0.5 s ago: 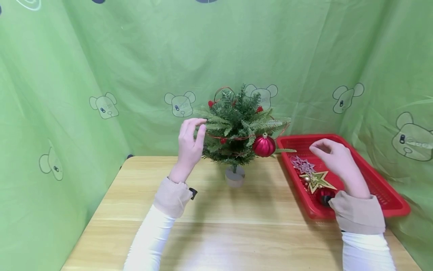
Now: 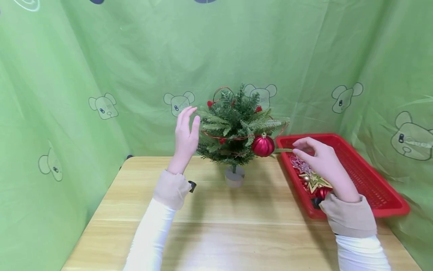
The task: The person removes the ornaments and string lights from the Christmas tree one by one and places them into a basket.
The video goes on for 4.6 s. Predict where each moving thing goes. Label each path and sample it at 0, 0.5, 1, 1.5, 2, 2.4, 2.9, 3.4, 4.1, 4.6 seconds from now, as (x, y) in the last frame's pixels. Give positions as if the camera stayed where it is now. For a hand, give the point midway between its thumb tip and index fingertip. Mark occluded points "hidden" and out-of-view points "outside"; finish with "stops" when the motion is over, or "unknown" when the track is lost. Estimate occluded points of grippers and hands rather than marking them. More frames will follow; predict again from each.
red ribbed ball ornament: (263, 146) (263, 146) (263, 146) (263, 146) (271, 141) (282, 129) (291, 116) (290, 104) (305, 115) (295, 98)
left hand: (208, 112) (207, 116) (211, 123) (214, 127) stops
right hand: (303, 148) (298, 146) (299, 139) (298, 123) (285, 127) (299, 116) (311, 102) (307, 89) (314, 102) (304, 87)

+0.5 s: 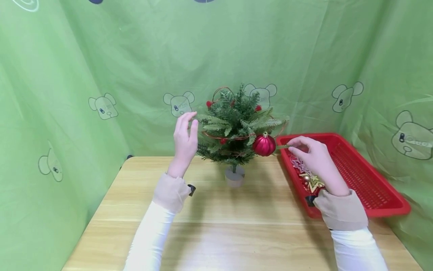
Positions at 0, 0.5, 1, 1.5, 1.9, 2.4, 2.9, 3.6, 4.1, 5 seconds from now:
red ribbed ball ornament: (265, 145) (265, 145) (265, 145) (271, 141) (282, 129) (291, 115) (290, 103) (305, 114) (295, 97) (321, 109)
left hand: (207, 116) (211, 123) (214, 126) stops
right hand: (298, 146) (300, 138) (298, 123) (285, 127) (300, 116) (311, 101) (308, 88) (314, 101) (304, 86) (331, 96)

